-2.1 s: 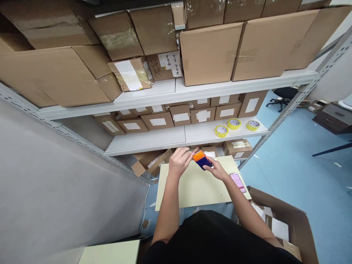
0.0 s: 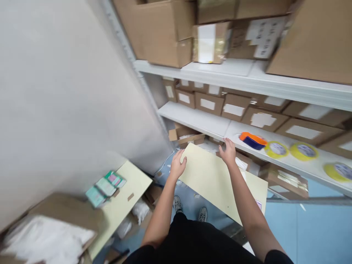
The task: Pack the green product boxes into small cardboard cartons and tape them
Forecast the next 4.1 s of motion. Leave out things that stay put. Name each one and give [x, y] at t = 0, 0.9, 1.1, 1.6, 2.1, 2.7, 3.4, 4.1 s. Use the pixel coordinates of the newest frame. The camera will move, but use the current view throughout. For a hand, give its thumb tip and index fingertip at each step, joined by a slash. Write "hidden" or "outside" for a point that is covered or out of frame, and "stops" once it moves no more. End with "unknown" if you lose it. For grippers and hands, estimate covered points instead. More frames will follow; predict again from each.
green product box with pink picture: [115, 179] [115, 179] [115, 179] [122, 183] [129, 183] [151, 161] [206, 165] [206, 164]
left hand: [185, 157]/[185, 150] [90, 197]/[87, 191] [101, 192]/[99, 187] [126, 189]/[126, 185] [128, 185]/[126, 181] [149, 164]/[146, 159] [205, 166]/[204, 156] [201, 164]/[208, 159]
right hand: [220, 145]/[222, 138] [109, 182]/[105, 176] [109, 182]/[106, 176] [128, 181]/[129, 177] [130, 183]/[128, 179] [153, 163]/[152, 156] [210, 168]/[212, 163] [206, 171]/[209, 166]

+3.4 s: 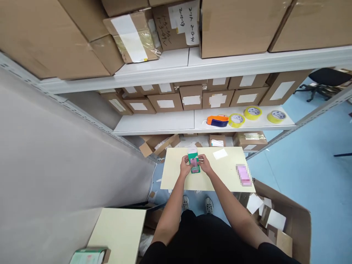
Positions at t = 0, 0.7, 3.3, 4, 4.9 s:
green product box with pink picture: [194, 162] [193, 161] [190, 168] stops
left hand: [193, 164]/[188, 155] [189, 164]/[193, 156] [190, 167]/[189, 149] [192, 147]/[182, 128] [195, 144]/[182, 123]
right hand: [198, 163]/[198, 157] [196, 167]/[196, 161] [194, 148]/[199, 142] [188, 163]/[200, 140] [188, 162]/[204, 140]

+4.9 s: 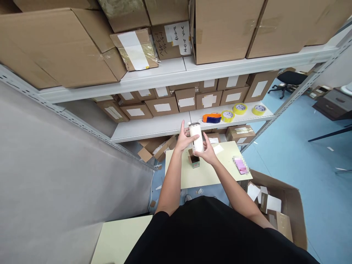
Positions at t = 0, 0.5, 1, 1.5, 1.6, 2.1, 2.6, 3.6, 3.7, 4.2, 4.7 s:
green product box with pink picture: [195, 161] [195, 161] [195, 161] [196, 162] [196, 162] [195, 160] [195, 159] [195, 160] [194, 160] [187, 158] [171, 154]
white tumbler with lid: [196, 139] [196, 141] [195, 145] [193, 152] [193, 154] [195, 158] [194, 157] hidden hidden hidden hidden
left hand: [198, 135]/[183, 120] [198, 136]/[185, 122] [197, 143]/[193, 128] [194, 151]/[194, 141] [194, 154]/[194, 145] [198, 163]/[199, 157] [194, 157]/[192, 153] [193, 162]/[194, 159] [194, 162]/[194, 158] [185, 158]/[182, 153] unknown
right hand: [193, 152]/[204, 132] [195, 153]/[202, 134] [194, 156]/[202, 139] [198, 158]/[199, 158] [198, 157]/[199, 161] [199, 157]/[200, 161] [198, 156]/[199, 159] [197, 159]/[199, 159] [198, 159]/[199, 159] [188, 157]/[188, 156] [171, 152]/[173, 150]

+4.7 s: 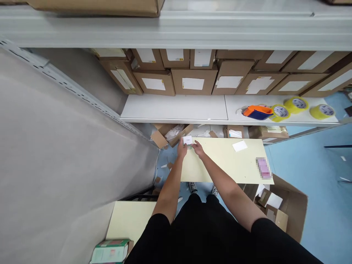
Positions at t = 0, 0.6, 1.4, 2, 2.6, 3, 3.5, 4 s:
orange and blue tape dispenser: [257, 112] [257, 112] [248, 107] [227, 131] [242, 166] [246, 166] [253, 170] [253, 170]
right hand: [191, 143]/[193, 140] [247, 146]/[249, 139] [249, 113]/[253, 106] [230, 140]/[230, 134] [247, 171]/[246, 170] [253, 166]/[252, 162] [235, 176]/[230, 164] outside

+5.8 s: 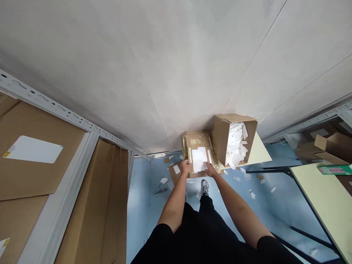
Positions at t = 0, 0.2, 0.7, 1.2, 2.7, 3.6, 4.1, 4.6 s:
small cardboard carton with white label: [199, 158] [200, 158] [207, 158] [230, 160] outside outside outside outside
right hand: [206, 171]/[205, 163] [204, 167]/[205, 160] [223, 164]/[222, 158] [251, 171]/[253, 161] outside [344, 210]/[346, 205] outside unknown

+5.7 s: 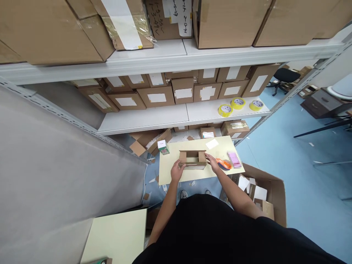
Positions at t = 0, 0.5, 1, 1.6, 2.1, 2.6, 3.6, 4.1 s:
orange and blue tape dispenser: [224, 164] [224, 164] [224, 164] [224, 164] [224, 163] [219, 163] [204, 159] [208, 162]
small cardboard carton with white label: [193, 159] [193, 159] [192, 163] [196, 165] [197, 160] stops
left hand: [184, 164]/[181, 160] [186, 161]/[183, 153] [186, 164]/[182, 159] [190, 166]/[188, 161] [194, 165]/[188, 159] [195, 164]/[187, 159] [197, 166]/[189, 159] [200, 153]/[201, 158]

